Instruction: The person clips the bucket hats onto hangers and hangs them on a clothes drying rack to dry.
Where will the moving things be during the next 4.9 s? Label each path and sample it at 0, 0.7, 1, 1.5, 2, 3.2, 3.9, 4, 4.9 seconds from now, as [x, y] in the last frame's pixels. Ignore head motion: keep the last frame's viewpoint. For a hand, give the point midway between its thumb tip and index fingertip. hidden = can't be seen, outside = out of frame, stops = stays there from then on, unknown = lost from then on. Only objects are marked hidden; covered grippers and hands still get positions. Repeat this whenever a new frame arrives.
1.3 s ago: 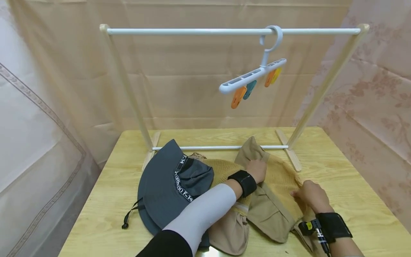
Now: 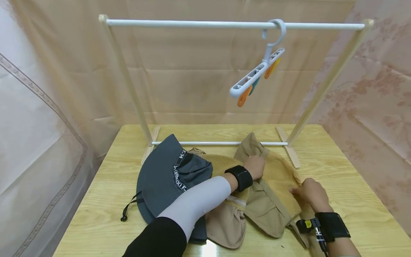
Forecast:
woven straw bucket hat with khaki brim and strap: [272, 186] [273, 188] [274, 188] [275, 186] [274, 182] [274, 175] [276, 171] [275, 171] [279, 155]
left hand: [261, 168] [261, 168] [262, 168] [262, 164] [260, 161] [258, 155] [257, 151] [257, 150] [258, 138]
right hand: [297, 192] [301, 189] [304, 187] [305, 183] [304, 179] [299, 162] [298, 153] [297, 152] [302, 136]

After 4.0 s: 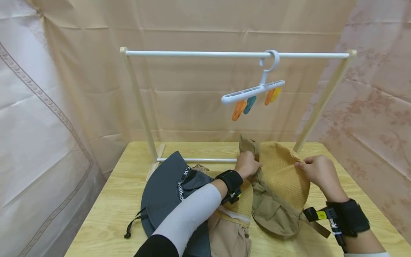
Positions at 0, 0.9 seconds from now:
woven straw bucket hat with khaki brim and strap: [277, 186] [280, 169]
left hand: [259, 165] [259, 153]
right hand: [298, 166] [301, 151]

